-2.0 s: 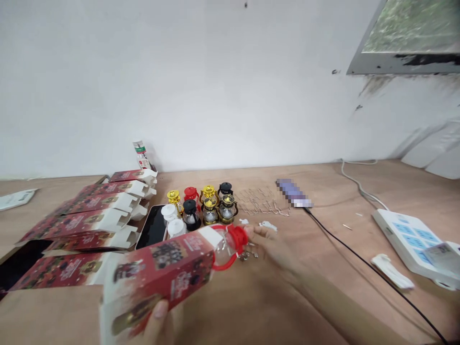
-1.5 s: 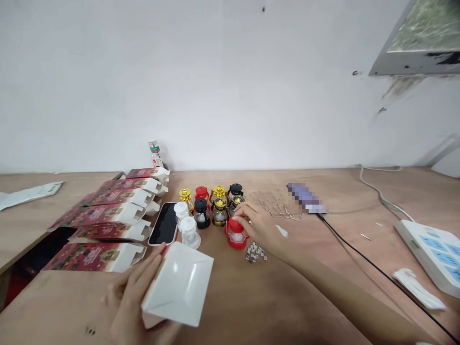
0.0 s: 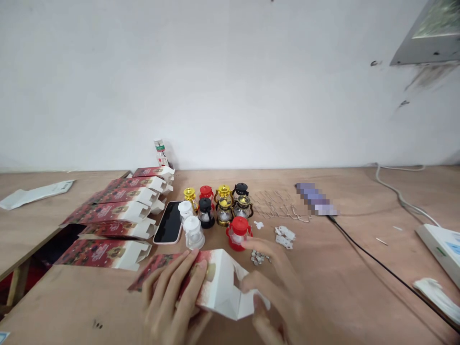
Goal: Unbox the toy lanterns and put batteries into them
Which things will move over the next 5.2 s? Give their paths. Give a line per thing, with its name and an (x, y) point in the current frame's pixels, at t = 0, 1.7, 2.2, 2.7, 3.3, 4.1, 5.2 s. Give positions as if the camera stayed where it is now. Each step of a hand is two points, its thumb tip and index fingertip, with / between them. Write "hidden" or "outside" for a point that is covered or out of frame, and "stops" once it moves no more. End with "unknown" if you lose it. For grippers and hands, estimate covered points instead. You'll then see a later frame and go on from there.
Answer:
red printed carton: (201, 281) (85, 253) (122, 241) stops
red toy lantern: (239, 234) (239, 234) (239, 234) (233, 260) (231, 237) (228, 237) (228, 244)
thin wire lantern hanger: hidden hidden hidden (244, 263) (232, 231) (244, 231) (285, 205)
left hand: (199, 289)/(204, 263) (104, 260)/(100, 242) unknown
right hand: (262, 298)/(241, 290) (262, 246)/(254, 225) (243, 241)/(231, 226) (237, 286)/(258, 254) (247, 243)/(242, 246) (251, 243)/(249, 243) (287, 208)/(283, 209)

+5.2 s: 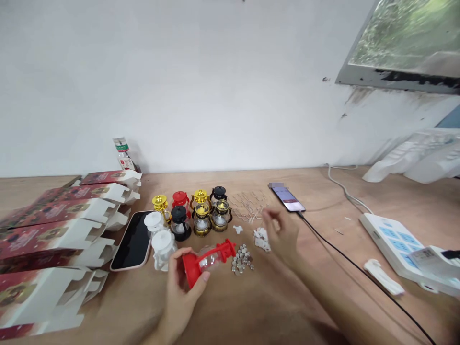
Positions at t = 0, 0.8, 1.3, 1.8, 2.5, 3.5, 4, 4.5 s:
red toy lantern: (207, 262) (205, 288) (212, 296) (210, 284) (204, 276) (205, 276) (204, 275) (209, 283)
white plastic battery cover: hidden (206, 286) (218, 297) (220, 277) (215, 267) (221, 264) (254, 245) hidden
left hand: (205, 268)/(190, 254) (211, 289)/(203, 266) (219, 306)/(212, 274) (213, 294)/(209, 267) (207, 282)/(206, 263) (210, 283)/(206, 263) (209, 283)/(206, 259) (217, 298)/(217, 265)
right hand: (266, 213)/(261, 214) (268, 196)/(265, 199) (222, 285)/(215, 291) (242, 225)/(238, 229) (232, 233)/(233, 235) (234, 271)/(227, 275) (254, 245)/(256, 252) (223, 272)/(222, 279)

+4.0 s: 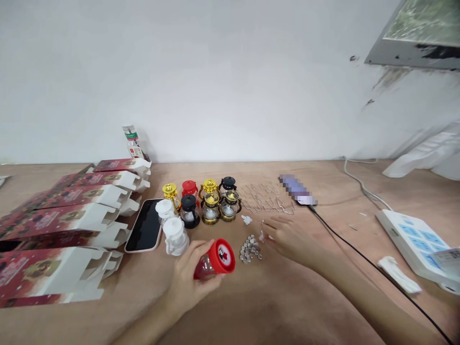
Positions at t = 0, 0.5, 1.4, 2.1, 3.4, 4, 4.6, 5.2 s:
red toy lantern: (215, 260) (220, 268) (228, 258) (264, 241) hidden (174, 176) stops
left hand: (218, 268)/(216, 245) (226, 282)/(226, 252) (224, 269)/(228, 244) (253, 253)/(245, 237) (181, 193)/(183, 183) (205, 185)/(209, 174) (204, 195)/(211, 180) (202, 185)/(214, 180)
right hand: (263, 234)/(264, 241) (233, 258)/(231, 265) (241, 249)/(236, 251) (250, 232)/(247, 237) (244, 232)/(244, 242) (245, 234)/(245, 245) (243, 188)/(239, 179) (221, 184)/(216, 175)

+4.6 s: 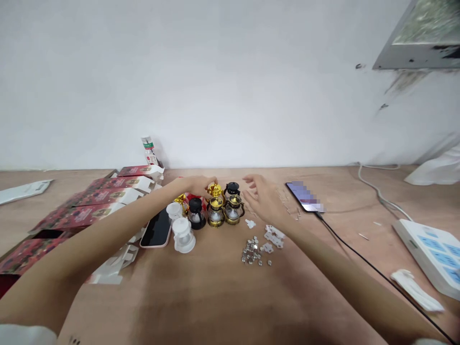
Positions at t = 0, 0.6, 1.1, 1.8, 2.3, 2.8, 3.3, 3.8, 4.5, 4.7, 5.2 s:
white toy lantern: (183, 235) (183, 235) (183, 235) (183, 235) (183, 235) (186, 237) (221, 233) (214, 257) (211, 252) (210, 250) (209, 249)
black toy lantern: (232, 190) (227, 186) (226, 179) stops
bronze toy lantern: (234, 210) (234, 210) (234, 210) (231, 202) (232, 198) stops
black toy lantern: (196, 214) (196, 214) (196, 214) (196, 214) (201, 204) stops
red toy lantern: (196, 198) (196, 198) (197, 189) (201, 195) (199, 185) stops
left hand: (210, 199)/(217, 185) (209, 190)/(220, 185) (201, 185)/(213, 175) (201, 205)/(205, 200) (197, 210)/(200, 201) (187, 253)/(182, 237) (219, 243)/(215, 235) (216, 260)/(211, 240) (209, 244)/(217, 235) (208, 243)/(213, 232) (213, 247)/(213, 233)
right hand: (245, 193)/(242, 184) (226, 189)/(222, 180) (228, 176)/(226, 167) (226, 206)/(227, 195) (233, 216)/(222, 209) (227, 228)/(215, 218) (232, 240)/(230, 214) (244, 253)/(226, 231) (274, 244)/(268, 246) (273, 243)/(266, 245) (263, 249)/(265, 255)

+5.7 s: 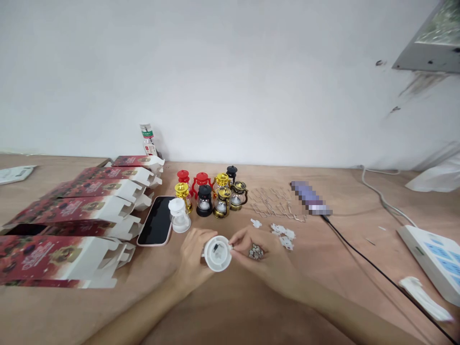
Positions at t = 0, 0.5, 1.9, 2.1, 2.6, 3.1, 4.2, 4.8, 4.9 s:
silver button battery: (231, 246) (218, 245) (225, 255) (225, 255) hidden hidden hidden hidden hidden
right hand: (233, 250)/(242, 261) (228, 248)/(217, 248) (232, 255)/(232, 261) (232, 256)/(231, 263) (266, 235)/(258, 238) (268, 238)/(258, 242) (242, 239)/(234, 239) (268, 242)/(258, 246) (269, 242)/(259, 246)

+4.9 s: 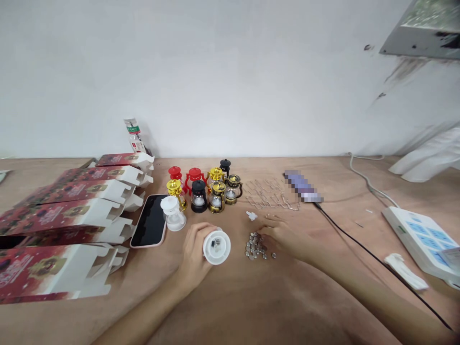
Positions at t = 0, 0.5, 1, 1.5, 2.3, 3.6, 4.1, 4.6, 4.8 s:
white plastic battery cover: hidden hidden hidden hidden (272, 219) (214, 246) stops
right hand: (264, 234)/(256, 238) (258, 233)/(259, 239) (229, 243)/(226, 245) (216, 241)/(224, 238) (277, 221)/(272, 214) (227, 250)/(213, 253) (238, 260)/(219, 259) (230, 256)/(217, 253) (225, 251)/(216, 251)

